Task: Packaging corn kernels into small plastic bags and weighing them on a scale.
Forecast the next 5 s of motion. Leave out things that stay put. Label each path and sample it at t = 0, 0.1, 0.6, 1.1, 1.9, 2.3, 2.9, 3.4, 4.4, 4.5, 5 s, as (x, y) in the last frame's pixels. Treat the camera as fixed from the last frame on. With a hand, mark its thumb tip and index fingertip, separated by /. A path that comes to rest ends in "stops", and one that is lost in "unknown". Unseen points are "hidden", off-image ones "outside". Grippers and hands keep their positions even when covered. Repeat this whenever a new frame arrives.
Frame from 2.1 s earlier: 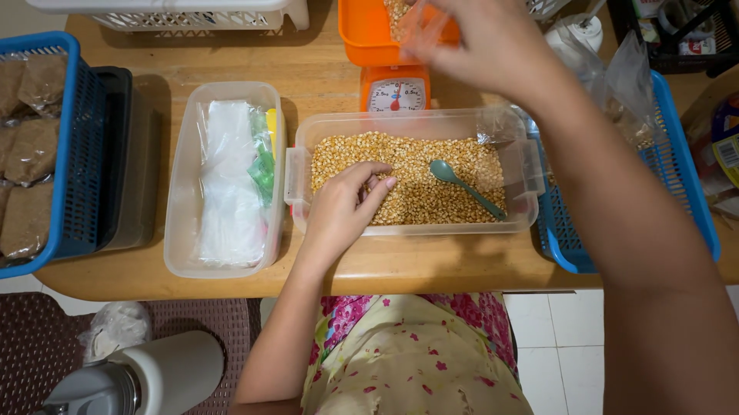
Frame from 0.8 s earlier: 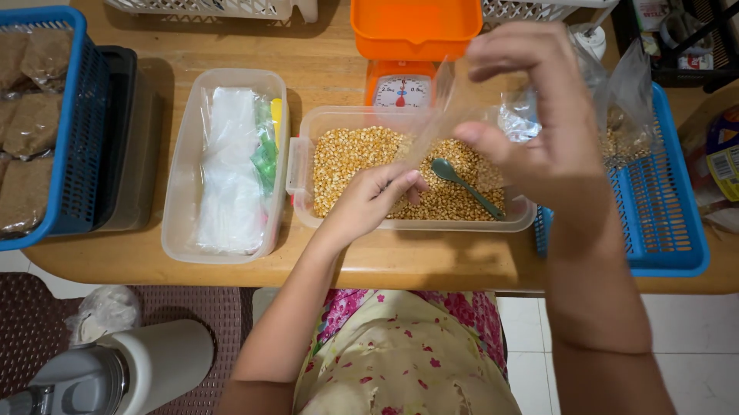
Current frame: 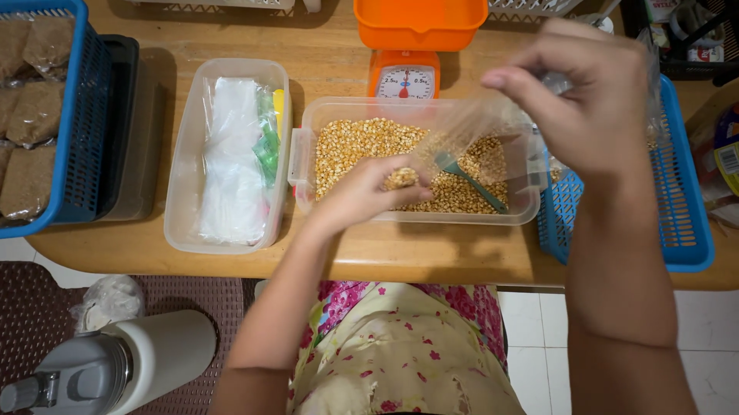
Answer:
small clear plastic bag of corn kernels: (436, 148) (436, 146) (379, 159) (366, 161) (370, 156) (366, 152) (365, 151) (379, 126) (415, 137) (413, 145) (417, 146)
left hand: (430, 197)/(431, 187) (417, 194)/(427, 173) (340, 170)/(323, 179) (322, 166)/(299, 178) (302, 146)/(282, 161) (292, 154)/(276, 168) (282, 154)/(271, 161) (388, 128)/(402, 147) (422, 76)/(470, 67) (422, 69)/(471, 65) (434, 78)/(483, 68)
right hand: (479, 69)/(503, 85) (498, 80)/(510, 93) (458, 157)/(471, 109) (430, 162)/(425, 161) (421, 169)/(417, 166) (427, 159)/(420, 155) (428, 150)/(423, 147) (437, 158)/(431, 144) (401, 192)/(394, 170) (397, 201)/(393, 161) (393, 196)/(386, 177)

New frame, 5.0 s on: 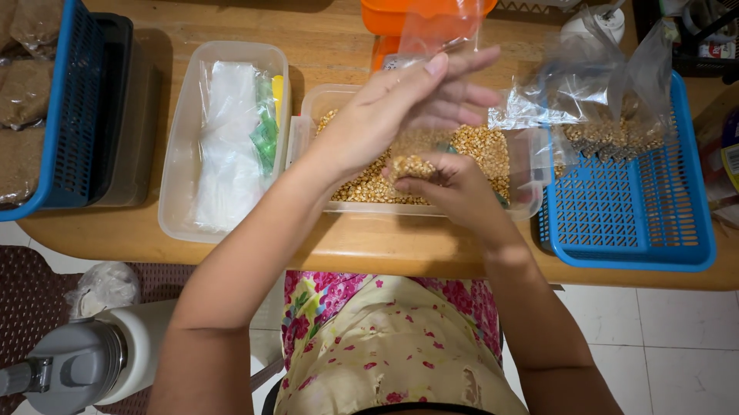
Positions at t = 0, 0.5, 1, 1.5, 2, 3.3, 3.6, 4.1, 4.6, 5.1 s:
small clear plastic bag of corn kernels: (420, 136) (424, 149) (434, 148) (449, 162) (438, 128) (427, 136) (430, 148) (444, 158) (403, 140) (371, 134)
left hand: (441, 64)/(492, 55) (457, 72)/(510, 67) (449, 135)/(464, 55) (461, 156)/(478, 167) (454, 86)/(490, 78) (440, 77)/(484, 82) (457, 141)/(422, 164) (451, 195)/(461, 201) (389, 169)/(380, 182) (292, 127)/(276, 142)
right hand: (394, 187)/(387, 167) (397, 192)/(392, 174) (457, 107)/(431, 95) (549, 32)/(502, 16) (407, 183)/(396, 177) (408, 191)/(406, 152) (458, 96)/(435, 97) (479, 42)/(459, 44) (498, 92)/(499, 85) (436, 147)/(438, 149)

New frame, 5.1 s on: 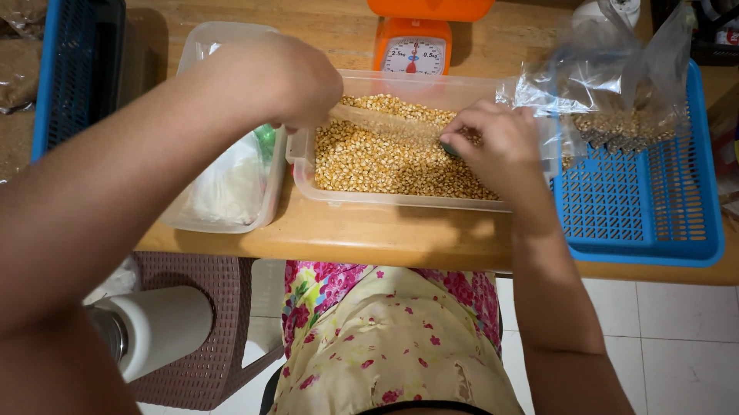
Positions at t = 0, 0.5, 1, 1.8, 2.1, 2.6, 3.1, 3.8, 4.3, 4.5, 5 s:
small clear plastic bag of corn kernels: (375, 121) (375, 128) (387, 130) (369, 124) (332, 91) (423, 112) (428, 119) (427, 128) (428, 128) (447, 113) (458, 129)
left hand: (293, 113)/(277, 128) (303, 99)/(282, 133) (325, 101)/(314, 101) (292, 112)/(269, 134) (357, 103)/(345, 134) (441, 83)/(474, 84) (444, 85)/(483, 74) (447, 84)/(484, 84) outside (438, 66)/(469, 59) (475, 78)/(505, 89)
right hand: (442, 136)/(444, 138) (424, 147)/(430, 148) (405, 168)/(411, 126) (427, 137)/(426, 132) (464, 108)/(459, 85) (417, 154)/(443, 170) (406, 170)/(402, 176) (404, 173)/(393, 173) (408, 177)/(397, 164) (417, 164)/(404, 152) (416, 175)/(408, 157)

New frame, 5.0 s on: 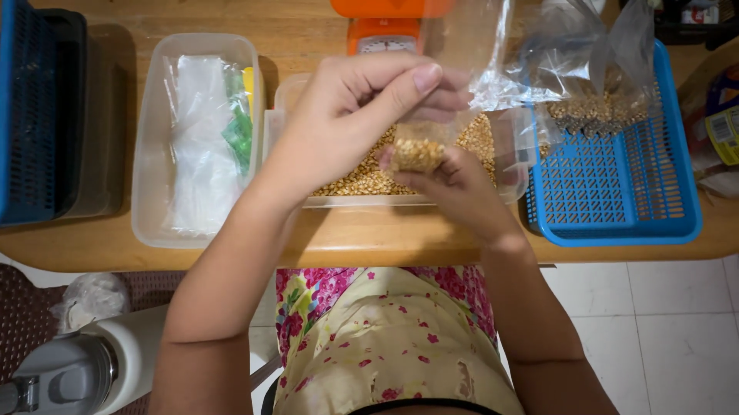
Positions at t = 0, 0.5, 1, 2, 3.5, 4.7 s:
small clear plastic bag of corn kernels: (427, 127) (548, 163) (594, 139) (597, 117) (415, 156) (388, 161)
left hand: (432, 77)/(466, 85) (561, 113)/(587, 74) (435, 131)/(450, 109) (427, 140)/(438, 119) (436, 202)/(446, 179) (403, 189)/(405, 191)
right hand: (392, 176)/(384, 158) (583, 130)/(557, 140) (655, 101)/(622, 106) (570, 134)/(578, 122) (433, 94)/(395, 92) (445, 85)/(425, 82)

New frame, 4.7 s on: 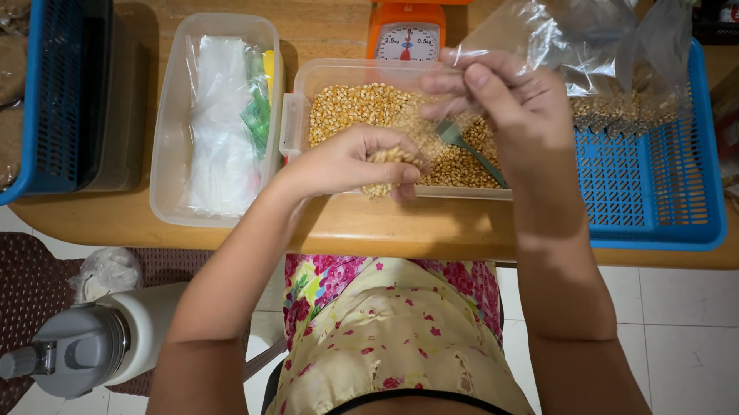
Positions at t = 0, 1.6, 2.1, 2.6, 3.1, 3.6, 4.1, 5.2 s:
small clear plastic bag of corn kernels: (404, 148) (320, 122) (381, 117) (393, 92) (411, 104) (422, 127) (434, 139) (625, 167)
left hand: (417, 177)/(419, 179) (313, 152)/(299, 172) (394, 142)/(406, 143) (392, 54)/(439, 62) (414, 51)/(457, 51) (427, 50)/(476, 47) (442, 51)/(486, 50) (634, 60)/(623, 54)
right hand: (468, 71)/(447, 67) (438, 94)/(441, 95) unknown

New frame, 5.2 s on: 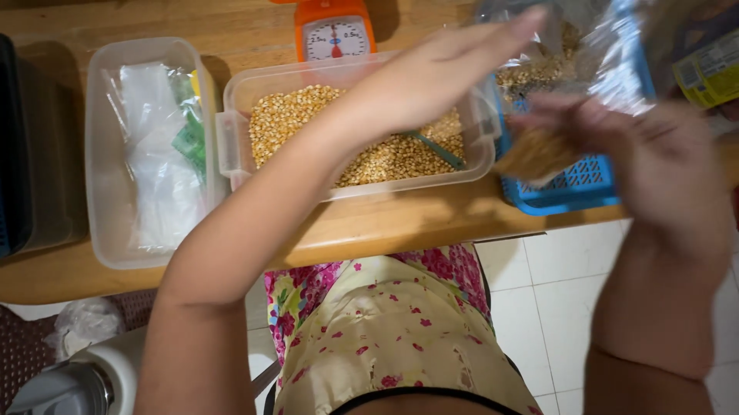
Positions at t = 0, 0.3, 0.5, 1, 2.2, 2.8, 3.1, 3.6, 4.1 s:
small clear plastic bag of corn kernels: (557, 133) (561, 89) (543, 89) (551, 76) (561, 81) (563, 65) (565, 63) hidden hidden
small clear plastic bag of corn with shiny loose top: (472, 72) (472, 72) (472, 72) (472, 72) (472, 72) (494, 82) (507, 87) (517, 87) (519, 86)
left hand: (525, 29)/(535, 18) (418, 70)/(430, 55) (383, 93)/(396, 72) (373, 102)/(387, 77) (387, 118)/(384, 81) (504, 113)/(472, 72) (514, 85)/(496, 61) (548, 19)/(526, 34) (534, 15)/(504, 30)
right hand: (576, 105)/(533, 106) (594, 62)/(565, 64) (579, 63)/(554, 56) (550, 85)/(556, 61) (515, 135)/(539, 93) (565, 57)/(557, 68) (570, 41)/(559, 63) unknown

